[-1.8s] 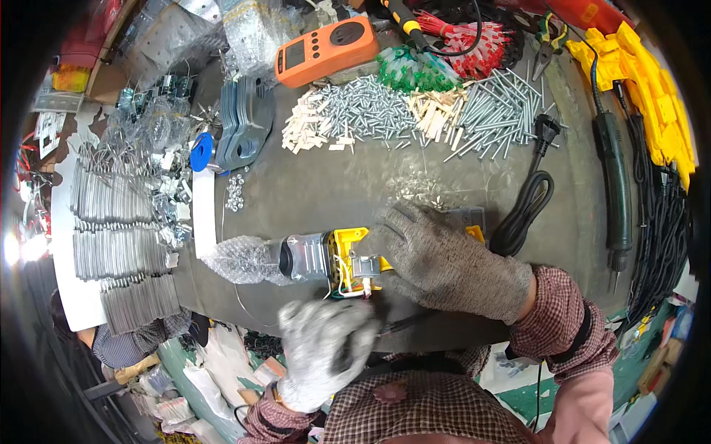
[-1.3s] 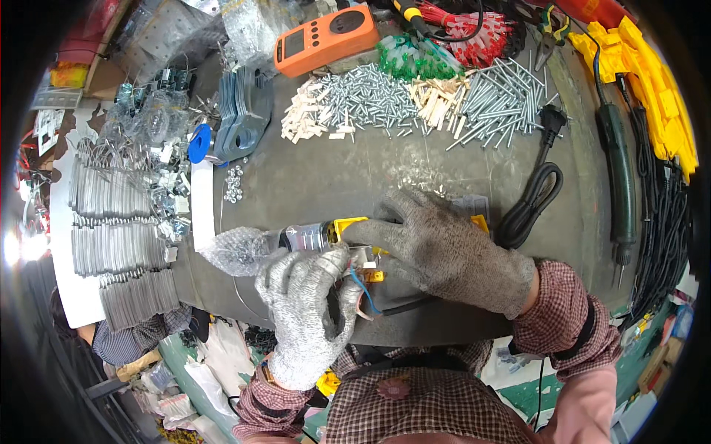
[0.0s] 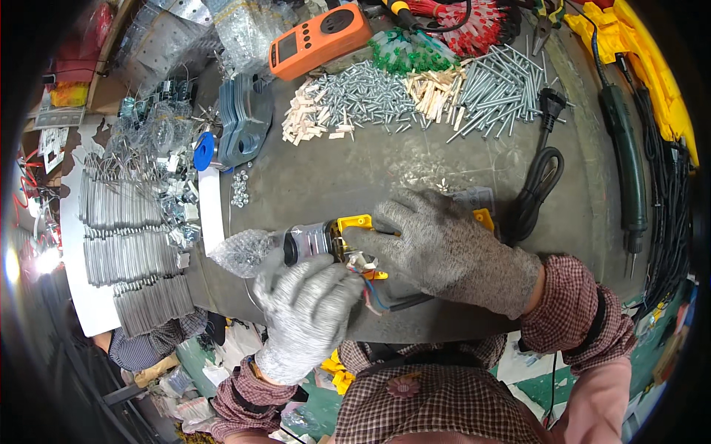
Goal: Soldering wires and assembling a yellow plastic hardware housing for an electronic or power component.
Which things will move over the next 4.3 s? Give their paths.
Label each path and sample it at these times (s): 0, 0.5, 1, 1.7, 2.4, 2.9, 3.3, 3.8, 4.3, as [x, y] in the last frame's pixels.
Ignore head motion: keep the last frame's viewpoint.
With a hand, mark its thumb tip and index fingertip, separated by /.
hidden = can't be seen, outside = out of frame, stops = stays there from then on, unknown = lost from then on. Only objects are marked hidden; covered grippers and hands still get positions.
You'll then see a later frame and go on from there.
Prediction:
yellow-handled sealing iron with bubble-wrapped head: [342, 240] [342, 239] [343, 240] [345, 234] [342, 236] [352, 238] [342, 228] [327, 229] [353, 224]
black bundled power cord with plug: [537, 186] [537, 186] [537, 186] [555, 179] [546, 184] [555, 170] [482, 124] [465, 134] [402, 131]
left hand: [345, 301]/[352, 285] [352, 294]/[356, 277] [349, 287]/[354, 273] [369, 296]/[378, 245] [359, 284]/[372, 235] [354, 284]/[366, 229] [344, 264]/[340, 191] [325, 247]/[311, 181] [338, 211]/[353, 184]
right hand: [385, 265]/[357, 233] [383, 267]/[360, 235] [389, 263]/[360, 234] [428, 301]/[436, 291] [404, 289]/[408, 276] [564, 108]/[584, 90] [342, 20]/[335, 14] [342, 18]/[343, 10] [332, 31]/[324, 12]

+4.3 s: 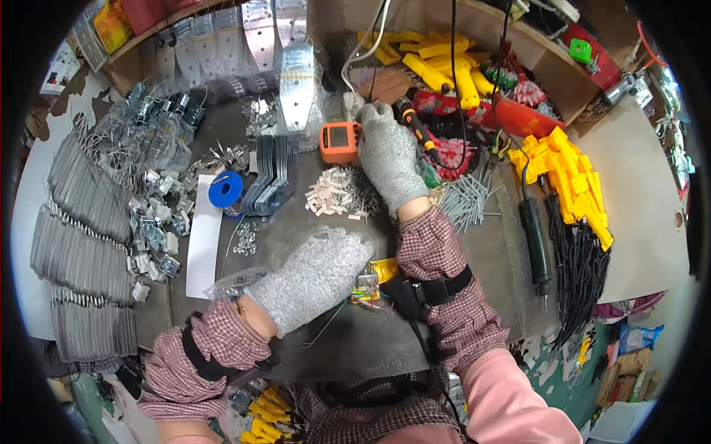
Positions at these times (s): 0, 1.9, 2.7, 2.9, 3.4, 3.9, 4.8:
yellow-handled sealing iron with bubble-wrapped head: [361, 283] hidden [340, 298] [346, 302] [346, 313] [365, 315] [353, 298]
black bundled power cord with plug: [383, 222] [362, 197] [416, 179] [420, 180] [467, 189] [481, 218] [477, 219]
left hand: [352, 272]/[364, 254] [348, 263]/[373, 259] [307, 312]/[316, 278] [308, 312]/[319, 280] [306, 334]/[313, 292] [378, 322]/[392, 295] [371, 304]/[384, 284]
right hand: [367, 134]/[369, 117] [369, 133]/[367, 118] [380, 132]/[377, 125] [386, 138]/[382, 128] [431, 98]/[447, 88] [490, 269]/[488, 257] [393, 339]/[374, 322]

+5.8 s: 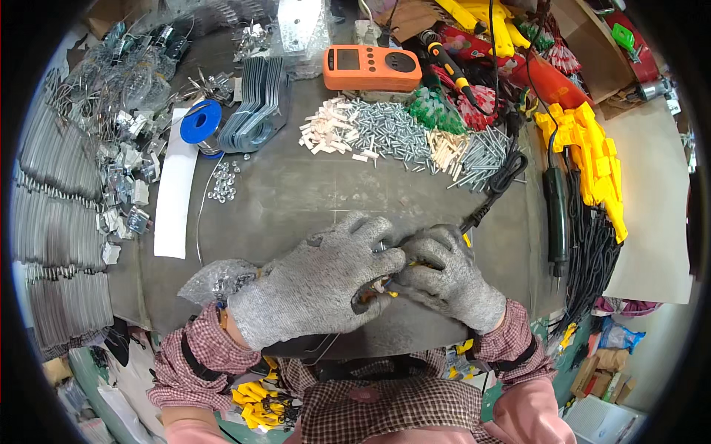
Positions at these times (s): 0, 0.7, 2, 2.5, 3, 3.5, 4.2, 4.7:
yellow-handled sealing iron with bubble-wrapped head: [364, 286] [362, 276] [361, 276] [360, 275] [356, 278] [358, 277] [370, 270] [363, 267]
black bundled power cord with plug: [505, 175] [507, 177] [508, 174] [512, 176] [511, 182] [501, 179] [522, 178] [524, 211]
left hand: [377, 293]/[393, 264] [373, 281]/[408, 214] [357, 311]/[379, 239] [359, 312]/[359, 251] [353, 303]/[364, 240] [363, 291]/[365, 240] [370, 283]/[380, 239] [371, 306]/[393, 276]
right hand: [404, 288]/[403, 282] [390, 282]/[379, 251] [393, 296]/[383, 261] [398, 292]/[382, 257] [391, 286]/[392, 250] [388, 277]/[385, 239] [480, 235]/[471, 208] [478, 265]/[469, 249]

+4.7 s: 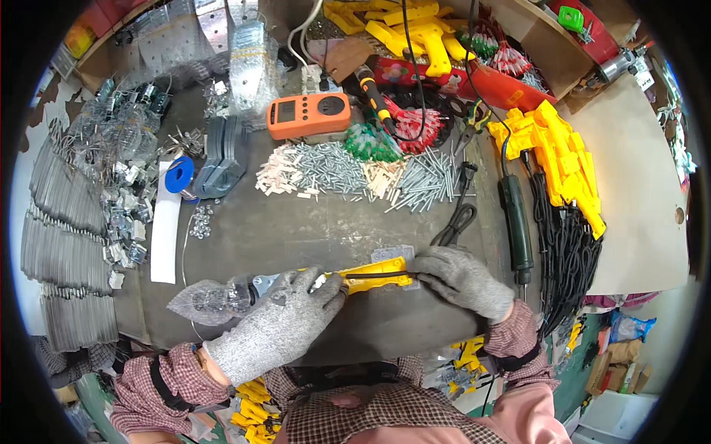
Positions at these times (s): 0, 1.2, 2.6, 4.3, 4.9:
yellow-handled sealing iron with bubble-wrapped head: [311, 285] [294, 292] [303, 292] [287, 291] [292, 292]
yellow plastic housing cover: hidden hidden [497, 293] [357, 275] [347, 280]
left hand: [320, 319]/[339, 292] [355, 313]/[349, 290] [369, 328]/[357, 299] [338, 306]/[319, 261] [321, 163]/[323, 152]
right hand: [425, 279]/[412, 264] [526, 141]/[516, 124] [449, 288]/[451, 271] [360, 242]/[343, 214] [348, 165]/[348, 155]

